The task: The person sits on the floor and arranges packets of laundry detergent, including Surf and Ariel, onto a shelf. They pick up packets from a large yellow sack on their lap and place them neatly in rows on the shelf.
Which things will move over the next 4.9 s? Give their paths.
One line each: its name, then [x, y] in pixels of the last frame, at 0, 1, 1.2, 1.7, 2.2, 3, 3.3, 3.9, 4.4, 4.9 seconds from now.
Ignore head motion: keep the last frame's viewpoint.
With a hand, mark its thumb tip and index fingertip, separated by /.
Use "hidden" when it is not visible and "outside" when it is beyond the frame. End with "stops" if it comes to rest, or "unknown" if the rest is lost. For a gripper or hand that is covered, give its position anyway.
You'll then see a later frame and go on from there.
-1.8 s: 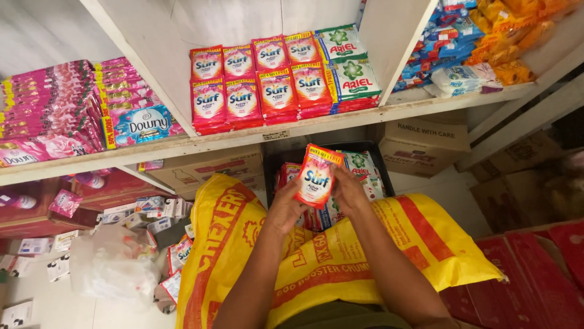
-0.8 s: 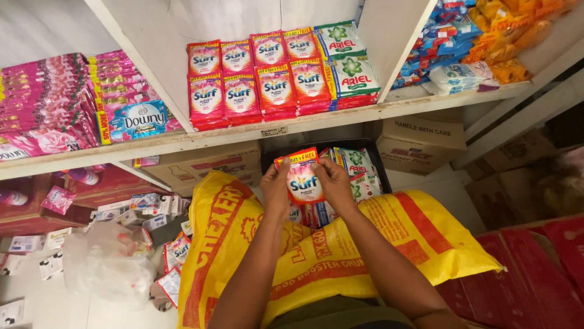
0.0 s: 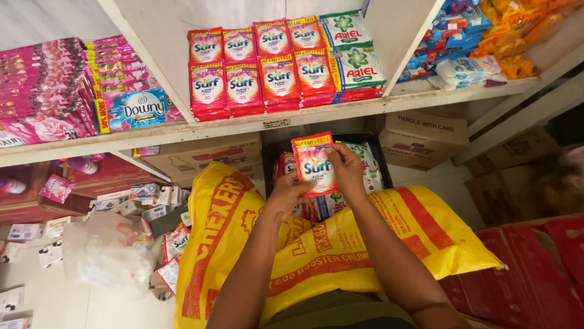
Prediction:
orange-red Surf detergent packet: [316, 165] [313, 156] [301, 155] [282, 132] [251, 69] [238, 41] [233, 36] [235, 37] [240, 36] [237, 41]
left hand: [310, 176]/[312, 171] [302, 158]/[296, 147] [295, 156]/[290, 142] [268, 136]/[259, 117] [235, 81]/[233, 75] [223, 56]/[218, 46] [225, 55]/[222, 48] [225, 59]/[226, 49] [218, 67]/[214, 52] [227, 72]/[224, 54]
right hand: [328, 150]/[323, 150] [326, 150]/[321, 147] [323, 152]/[314, 150] [299, 138]/[296, 130] [269, 55]/[269, 58] [250, 28]/[253, 21] [228, 42]/[220, 23] [231, 50]/[223, 36] [221, 47]/[218, 34] [227, 35]/[226, 21]

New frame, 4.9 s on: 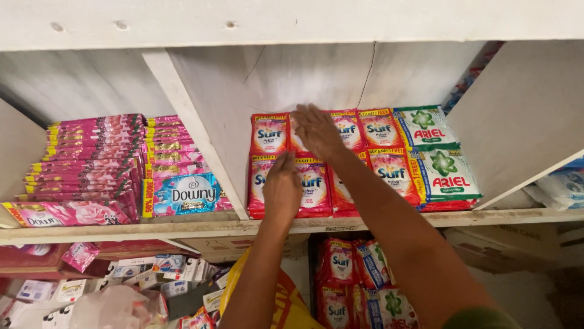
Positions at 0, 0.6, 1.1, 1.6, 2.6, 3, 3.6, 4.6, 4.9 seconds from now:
orange-red Surf detergent packet: [300, 133] [302, 136] [295, 144] stops
pink Surf detergent packet: [340, 261] [340, 261] [340, 261] [340, 261] [340, 261] [335, 248] [339, 246] outside outside
left hand: [290, 170]/[290, 151] [306, 177]/[304, 160] [331, 286]/[332, 281] [321, 318]/[321, 308] [325, 320]/[325, 308] [328, 314]/[328, 303] [333, 298]/[330, 290] [363, 316]/[367, 311] [353, 306]/[359, 306]
right hand: [293, 127]/[292, 112] [300, 139]/[297, 125] [341, 277]/[343, 275] [344, 313]/[345, 312] [325, 281]/[318, 272] [333, 277]/[325, 266] [336, 272]/[329, 263] [381, 296]/[375, 291] [380, 301]/[374, 301]

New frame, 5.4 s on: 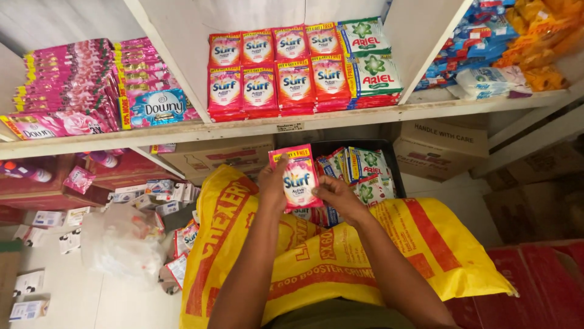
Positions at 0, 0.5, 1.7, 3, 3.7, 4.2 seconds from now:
pink Surf detergent packet: [297, 178] [315, 190] [335, 176] [331, 177] [316, 179] [304, 192]
left hand: [286, 157]/[290, 159] [315, 184]/[317, 178] [323, 161]/[319, 155] [310, 183]/[315, 180] [306, 178]/[313, 175] [295, 198]/[296, 185]
right hand: [315, 188]/[315, 191] [326, 176]/[322, 171] [369, 161]/[367, 160] [357, 168]/[352, 166] [331, 176]/[325, 170] [317, 188]/[312, 183]

